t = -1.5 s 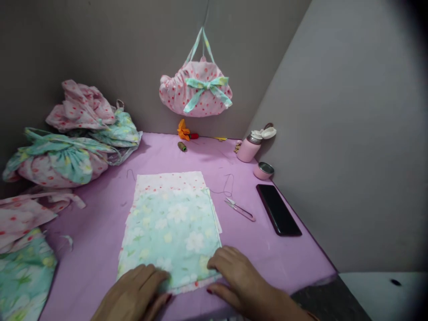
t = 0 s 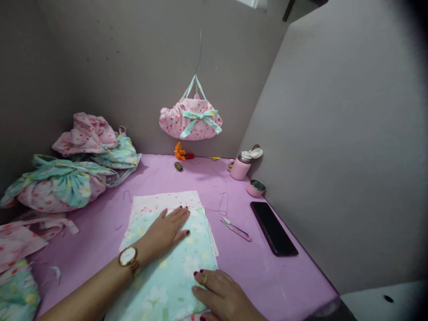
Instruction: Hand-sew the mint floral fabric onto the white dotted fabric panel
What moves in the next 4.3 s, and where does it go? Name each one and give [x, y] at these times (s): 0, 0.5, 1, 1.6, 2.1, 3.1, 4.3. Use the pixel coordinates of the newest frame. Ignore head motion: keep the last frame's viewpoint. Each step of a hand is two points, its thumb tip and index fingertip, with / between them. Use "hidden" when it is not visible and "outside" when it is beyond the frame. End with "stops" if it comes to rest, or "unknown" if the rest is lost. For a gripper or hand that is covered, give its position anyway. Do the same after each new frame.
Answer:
needle with dark thread: [223, 203] [223, 203] [223, 203] [223, 203] [223, 203] [222, 202] [216, 196]
left hand: [191, 237]/[196, 218] [193, 248]/[201, 225] [144, 215]/[147, 202] [142, 205]/[140, 212] [135, 252]/[128, 223] [191, 242]/[192, 220] [212, 201]/[218, 206]

